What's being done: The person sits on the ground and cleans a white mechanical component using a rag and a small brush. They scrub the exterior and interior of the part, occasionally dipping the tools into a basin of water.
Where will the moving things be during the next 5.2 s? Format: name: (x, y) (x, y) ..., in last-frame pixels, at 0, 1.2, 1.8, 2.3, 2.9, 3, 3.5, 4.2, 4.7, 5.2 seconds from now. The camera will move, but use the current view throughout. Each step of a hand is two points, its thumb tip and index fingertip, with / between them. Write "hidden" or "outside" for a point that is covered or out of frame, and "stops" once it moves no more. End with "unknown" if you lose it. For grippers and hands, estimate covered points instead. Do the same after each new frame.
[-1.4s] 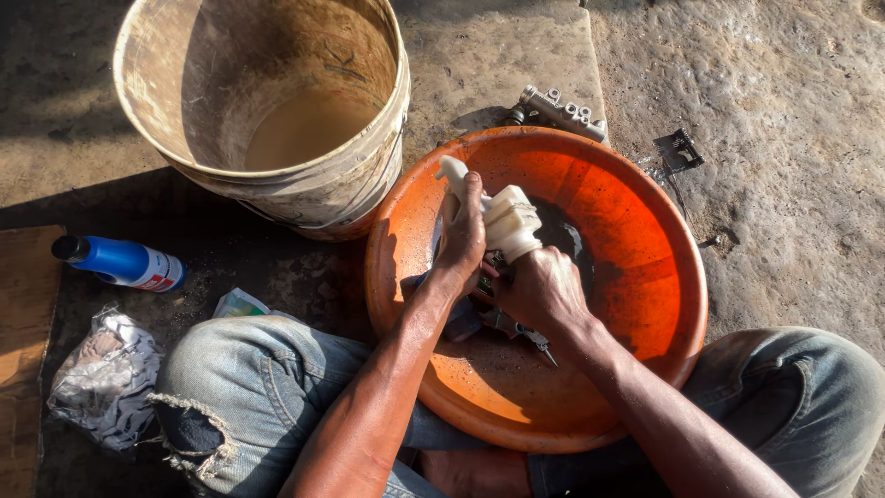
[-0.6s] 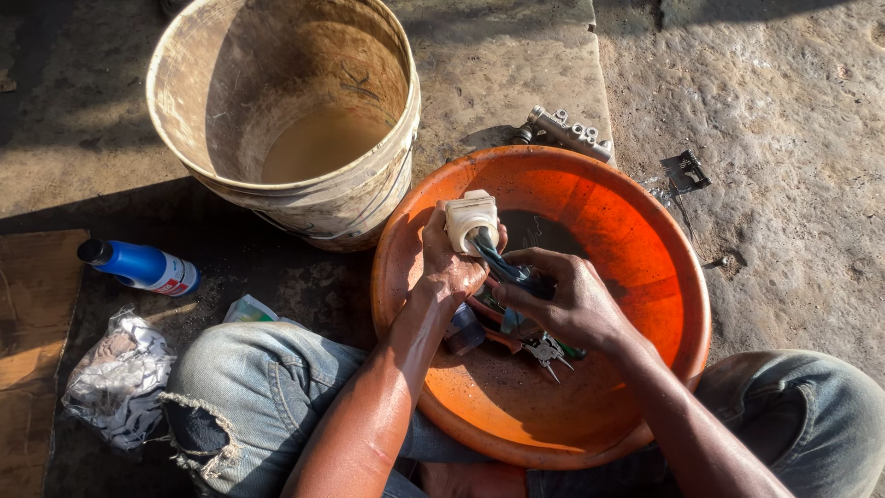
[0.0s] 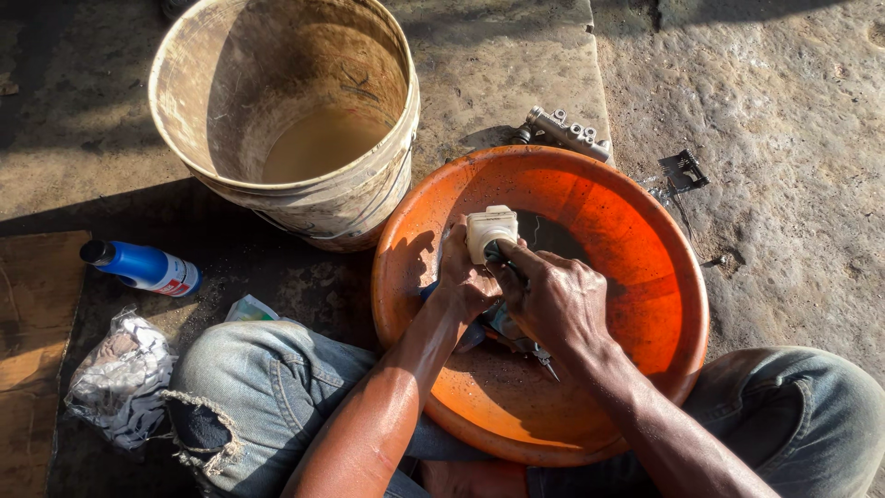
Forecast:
white plastic fluid reservoir: (491, 232) (488, 235) (493, 242) (507, 242) (509, 247) (509, 244) (498, 245) (484, 247) (503, 248) (478, 232)
dark blue-green rag: (503, 318) (511, 306) (525, 299) (506, 303) (502, 319) (501, 326) (501, 329) (496, 341) (509, 340) (509, 310)
left hand: (461, 220)/(505, 224) (450, 213)/(497, 216) (455, 224)/(497, 231) (477, 215)/(494, 221) (498, 239)/(501, 212) (494, 235)/(495, 214) (481, 230)/(505, 223) (464, 234)/(495, 229) (484, 227)/(507, 231) (449, 207)/(490, 214)
right hand: (495, 271)/(501, 254) (505, 288)/(510, 262) (512, 262)/(530, 236) (503, 310)/(520, 266) (503, 322)/(501, 288) (505, 312)/(512, 288) (504, 313)/(509, 284) (486, 314)/(503, 296) (494, 309)/(515, 295) (560, 323)/(564, 294)

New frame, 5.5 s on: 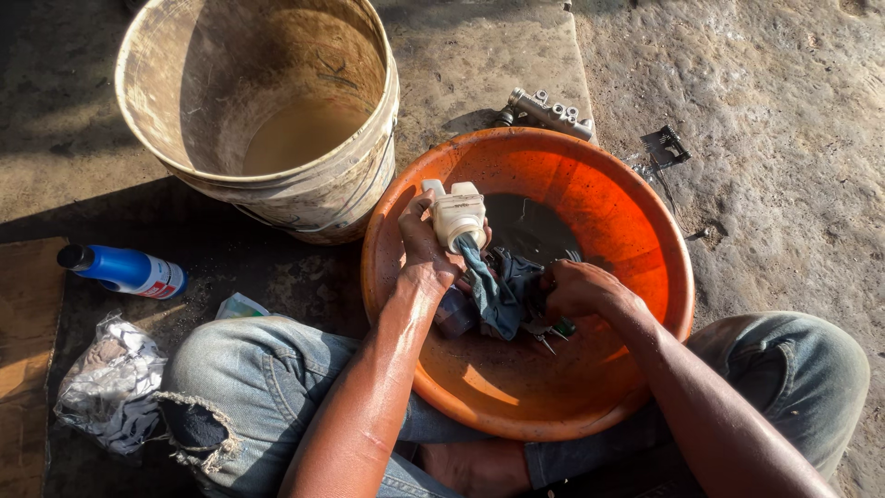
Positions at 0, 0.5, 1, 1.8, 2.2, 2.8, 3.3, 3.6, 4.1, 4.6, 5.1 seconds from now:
white plastic fluid reservoir: (458, 216) (460, 215) (467, 219) (464, 220) (481, 220) (464, 212) (455, 212) (455, 212) (481, 219) (474, 216) (473, 213)
dark blue-green rag: (498, 290) (497, 287) (502, 290) (489, 293) (493, 299) (484, 285) (480, 282) (476, 278) (487, 308) (491, 288) (494, 277)
green-handled screwdriver: (560, 324) (606, 265) (540, 264) (506, 259) (496, 256) (506, 266) (503, 270) (502, 281) (486, 260) (506, 258) (515, 259)
left hand: (427, 193)/(461, 191) (428, 194)/(460, 193) (445, 197)/(476, 195) (444, 201)/(469, 198) (461, 212)/(488, 211) (447, 194)/(477, 197) (433, 195)/(458, 189) (433, 193)/(466, 191) (452, 195)/(481, 198) (450, 197)/(482, 202) (451, 201)/(475, 197)
right hand: (548, 322)/(545, 287) (627, 266)/(626, 262) (546, 281)/(548, 254) (504, 278)/(514, 256) (489, 263)/(499, 250) (507, 285)/(517, 264) (504, 295)/(518, 269) (500, 309)/(517, 281) (480, 267)/(493, 248) (503, 271)/(513, 257) (515, 280)/(526, 265)

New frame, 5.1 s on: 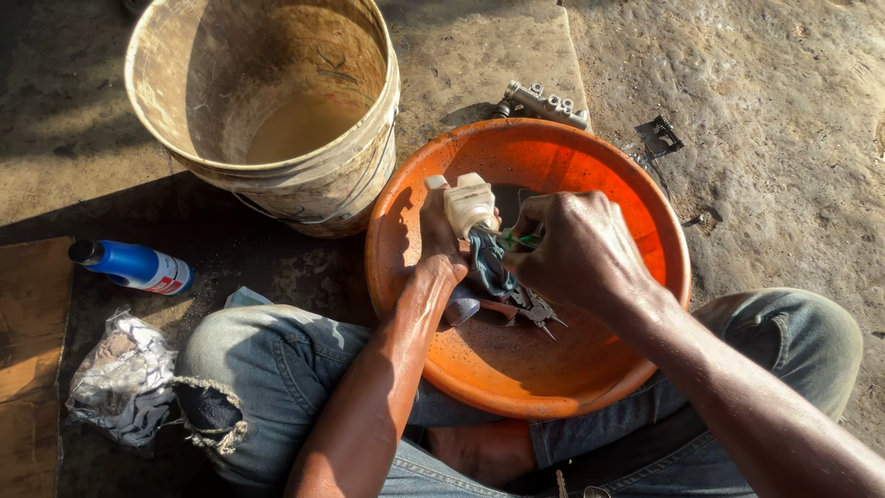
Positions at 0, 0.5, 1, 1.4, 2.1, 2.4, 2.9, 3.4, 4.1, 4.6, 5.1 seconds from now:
white plastic fluid reservoir: (469, 203) (499, 215) (502, 221) (487, 218) (481, 214) (506, 219) (479, 210) (467, 213) (470, 211) (484, 213) (492, 230)
dark blue-green rag: (491, 266) (500, 272) (506, 278) (502, 274) (502, 265) (510, 277) (509, 262) (485, 264) (482, 261) (498, 274) (517, 289)
green-handled screwdriver: (512, 239) (525, 244) (535, 254) (540, 258) (540, 258) (543, 258) (549, 252) (492, 229) (495, 241) (509, 243) (529, 268)
left hand: (447, 191)/(471, 187) (473, 197)/(476, 198) (479, 199)/(481, 198) (465, 195)/(469, 194) (464, 194)/(475, 194) (480, 196)/(482, 195) (456, 194)/(474, 191) (449, 200)/(479, 202) (451, 195)/(476, 195) (464, 198)/(495, 202) (455, 201)/(479, 176)
right hand: (512, 260)/(522, 246) (524, 253)/(533, 250) (527, 257)/(536, 261) (556, 274)/(561, 264) (549, 270)/(556, 262) (531, 258)/(538, 260) (561, 265)/(567, 257) (500, 237)/(511, 228) (508, 252)/(515, 247) (501, 244)/(510, 241) (508, 273)/(504, 252)

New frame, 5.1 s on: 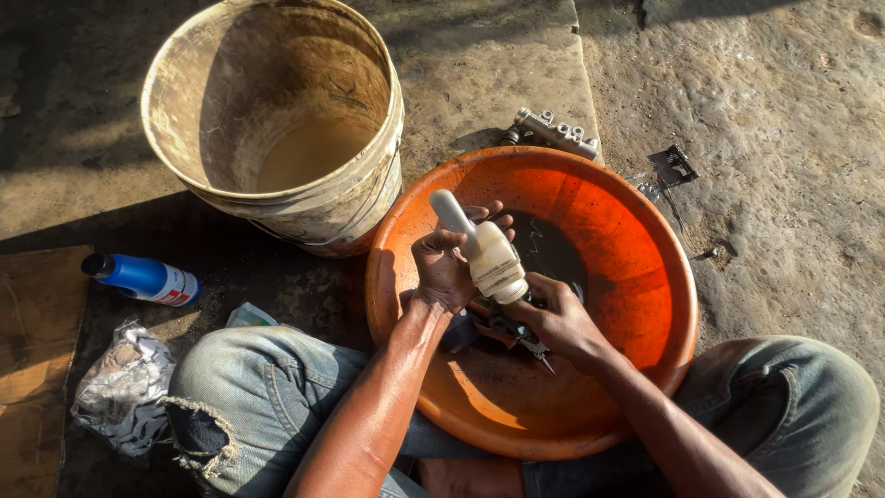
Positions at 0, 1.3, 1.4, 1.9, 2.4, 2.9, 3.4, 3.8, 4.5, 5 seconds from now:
white plastic fluid reservoir: (491, 260) (496, 247) (494, 245) (499, 240) (482, 244) (494, 236) (478, 242) (497, 233) (477, 214) (475, 238)
green-handled screwdriver: (528, 300) (518, 284) (513, 286) (538, 284) (526, 284) (531, 275) (493, 288) (498, 278) (507, 259) (492, 272)
left hand: (454, 231)/(480, 205) (499, 236)/(477, 209) (485, 239)/(477, 207) (480, 230)/(478, 207) (483, 282)/(491, 204) (487, 244)/(492, 234) (461, 255)/(485, 219) (476, 236)/(482, 216) (459, 244)/(477, 209) (477, 218)/(479, 211)
right hand: (506, 305)/(504, 282) (518, 289)/(509, 303) (519, 288)/(505, 303) (520, 284)/(530, 281) (526, 280)/(505, 297) (516, 277)/(532, 294) (513, 282)/(484, 303) (520, 273)/(519, 300) (521, 251)/(499, 280) (503, 268)/(486, 293)

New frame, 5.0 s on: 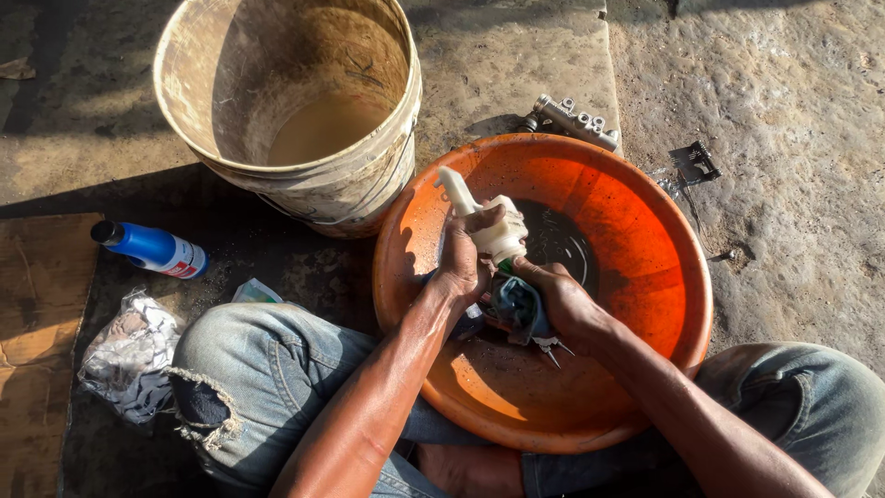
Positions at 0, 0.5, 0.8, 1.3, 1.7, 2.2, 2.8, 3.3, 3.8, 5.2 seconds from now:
white plastic fluid reservoir: (494, 228) (495, 217) (478, 216) (495, 221) (500, 221) (477, 207) (487, 196) (483, 196) (481, 197) (503, 229)
dark blue-green rag: (516, 304) (508, 315) (515, 301) (508, 301) (521, 313) (554, 338) (579, 311) (582, 332) (573, 338) (573, 338)
green-handled screwdriver: (509, 264) (523, 267) (509, 257) (523, 261) (511, 264) (555, 315) (632, 291) (625, 296) (592, 280) (577, 292)
left hand: (497, 208)/(499, 201) (524, 214)/(491, 203) (471, 238)/(498, 185) (524, 207)/(500, 201) (531, 211)/(522, 209) (517, 198)/(496, 192) (464, 152)/(501, 179) (454, 154)/(490, 179) (452, 157)/(495, 182) (490, 189)/(511, 214)
right hand: (521, 260)/(502, 285) (523, 272)/(538, 290) (522, 251)/(509, 284) (521, 269)/(534, 287) (532, 269)/(507, 300) (563, 318)/(560, 339) (616, 305)/(631, 274) (617, 296)/(632, 277) (604, 279)/(617, 262) (532, 246)/(542, 231)

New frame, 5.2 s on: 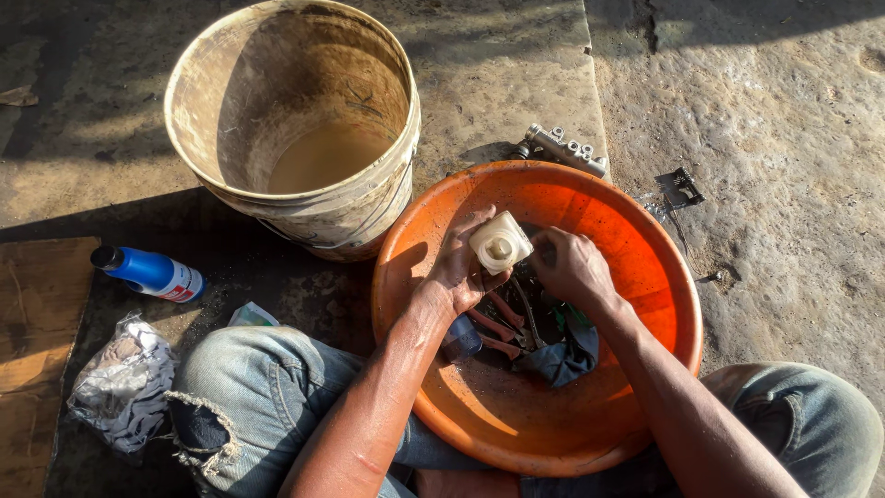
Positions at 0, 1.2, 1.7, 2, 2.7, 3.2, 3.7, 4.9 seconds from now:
white plastic fluid reservoir: (499, 243) (479, 227) (484, 224) (488, 229) (493, 252) (482, 237) (480, 235) (490, 242)
dark blue-green rag: (566, 353) (568, 319) (555, 321) (550, 323) (550, 353) (549, 321) (548, 331) (551, 337)
green-handled screwdriver: (564, 315) (564, 315) (564, 315) (564, 315) (564, 315) (564, 315) (556, 280) (578, 320)
left hand: (486, 206)/(506, 229) (454, 197)/(484, 212) (457, 197)/(485, 208) (462, 196)/(496, 219) (480, 218)/(508, 231) (464, 215)/(491, 227) (464, 210)/(489, 225) (492, 217)/(483, 222)
right hand: (527, 260)/(536, 246) (616, 182)/(609, 183) (530, 231)/(526, 224) (526, 241)/(530, 221) (505, 272)/(501, 222) (581, 259)/(574, 245) (565, 288)/(572, 273) (566, 296)/(576, 299)

